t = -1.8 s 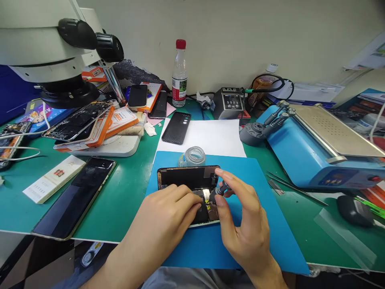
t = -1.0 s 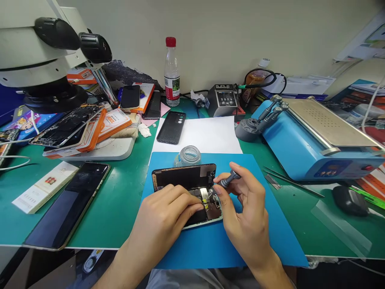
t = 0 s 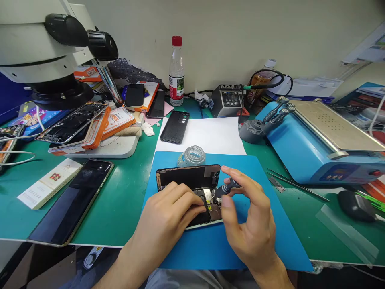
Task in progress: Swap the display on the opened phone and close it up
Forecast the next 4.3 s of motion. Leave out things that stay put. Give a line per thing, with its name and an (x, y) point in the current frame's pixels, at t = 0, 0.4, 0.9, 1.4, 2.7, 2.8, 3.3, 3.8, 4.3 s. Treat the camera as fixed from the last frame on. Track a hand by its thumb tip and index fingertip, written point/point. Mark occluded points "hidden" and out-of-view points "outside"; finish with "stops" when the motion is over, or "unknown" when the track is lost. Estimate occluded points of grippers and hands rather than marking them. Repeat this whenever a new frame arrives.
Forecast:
grey precision screwdriver: (224, 189) (231, 184) (225, 178) (220, 177) (213, 176) (215, 177) (225, 185) (226, 176) (220, 175)
left hand: (200, 204)/(199, 208) (199, 201)/(204, 200) (200, 202)/(200, 207) (200, 203)/(198, 209) (197, 199)/(198, 205) (199, 200)/(196, 206) (197, 199)/(199, 201) (195, 196)/(197, 199) (194, 195)/(197, 198)
right hand: (226, 194)/(232, 173) (226, 188)/(241, 165) (222, 183)/(235, 160) (216, 182)/(228, 160) (222, 183)/(217, 159) (223, 184)/(219, 159) (218, 190)/(234, 165) (220, 180)/(234, 158) (214, 177)/(222, 159)

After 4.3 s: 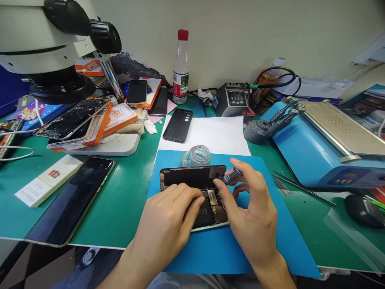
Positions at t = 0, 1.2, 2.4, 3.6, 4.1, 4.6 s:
grey precision screwdriver: (229, 177) (239, 186) (247, 180) (274, 188) (347, 205) (342, 207)
opened phone body with battery: (204, 214) (205, 217) (212, 220) (219, 222) (223, 238) (216, 248)
left hand: (199, 197)/(202, 200) (203, 202)/(207, 205) (209, 206)/(211, 207) (214, 215)/(215, 219) (216, 209)/(214, 213) (256, 180)/(256, 185)
right hand: (221, 179)/(231, 160) (233, 190)/(252, 164) (247, 179)/(253, 160) (277, 185)/(285, 165) (383, 206)/(369, 181) (371, 205)/(346, 182)

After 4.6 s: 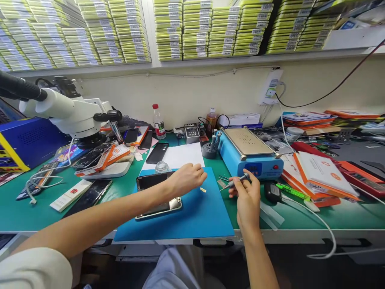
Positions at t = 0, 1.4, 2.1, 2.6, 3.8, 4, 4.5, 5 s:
grey precision screwdriver: (235, 182) (234, 185) (232, 184) (232, 184) (233, 184) (232, 184) (234, 187) (216, 181)
left hand: (196, 177)/(197, 180) (192, 175)/(193, 175) (159, 185)/(158, 185) (148, 196)/(151, 197) (148, 194)/(152, 197) (147, 194)/(150, 197) (138, 186)/(138, 181) (143, 185)/(141, 193)
right hand: (233, 174)/(242, 170) (232, 177)/(241, 171) (231, 178)/(240, 169) (229, 178)/(239, 170) (229, 179)/(240, 170) (228, 179)/(240, 170) (230, 174)/(241, 166) (214, 180)/(214, 176)

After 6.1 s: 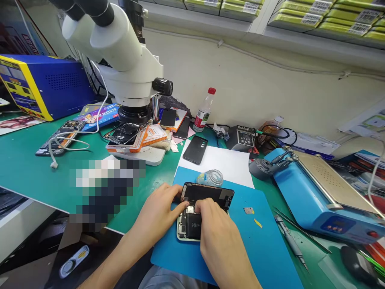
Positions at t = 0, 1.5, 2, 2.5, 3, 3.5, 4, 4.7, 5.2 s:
opened phone body with battery: (192, 226) (191, 226) (192, 226) (193, 227) (192, 225) (204, 226) (203, 225) stops
right hand: (210, 220)/(197, 215) (210, 216)/(199, 215) (207, 216)/(199, 217) (211, 214)/(199, 212) (210, 221)/(198, 212) (238, 212)/(243, 214) (236, 217)/(235, 221) (234, 207)/(239, 207) (231, 209)/(233, 207)

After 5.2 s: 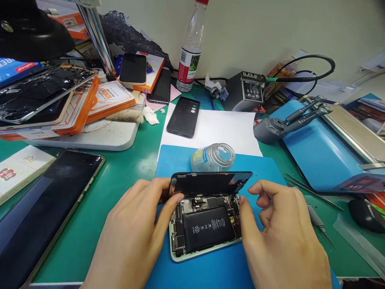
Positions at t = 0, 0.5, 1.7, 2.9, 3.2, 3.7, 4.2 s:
opened phone body with battery: (207, 227) (206, 227) (199, 230) (217, 230) stops
black phone display panel: (211, 184) (211, 183) (207, 185) (196, 194) (133, 173) (131, 196) (141, 203)
left hand: (177, 192)/(174, 193) (178, 196)/(174, 192) (178, 195)/(173, 193) (161, 203)/(153, 196) (109, 217)/(97, 193) (125, 228)/(102, 187) (122, 260)/(131, 231)
right hand: (253, 198)/(253, 194) (247, 196)/(241, 192) (244, 209)/(225, 192) (316, 209)/(292, 200) (316, 213)/(283, 201) (333, 221)/(283, 202) (342, 229)/(290, 205)

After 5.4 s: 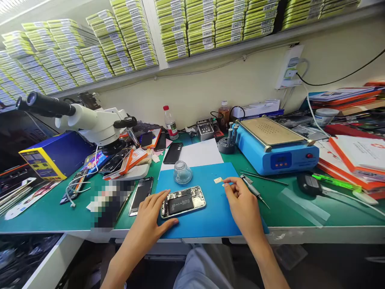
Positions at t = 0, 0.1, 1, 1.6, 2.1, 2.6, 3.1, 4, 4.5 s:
left hand: (171, 213)/(169, 191) (172, 211)/(172, 190) (178, 206)/(178, 189) (179, 207)/(177, 188) (176, 209)/(176, 188) (175, 208)/(171, 181) (176, 210)/(173, 183) (192, 210)/(187, 197) (190, 207)/(189, 195)
right hand: (226, 183)/(223, 184) (226, 183)/(223, 184) (259, 186)/(248, 185) (227, 176)/(226, 184) (225, 176)/(225, 185) (224, 177)/(224, 185) (225, 177)/(224, 186) (218, 184)/(213, 189) (214, 187)/(213, 192)

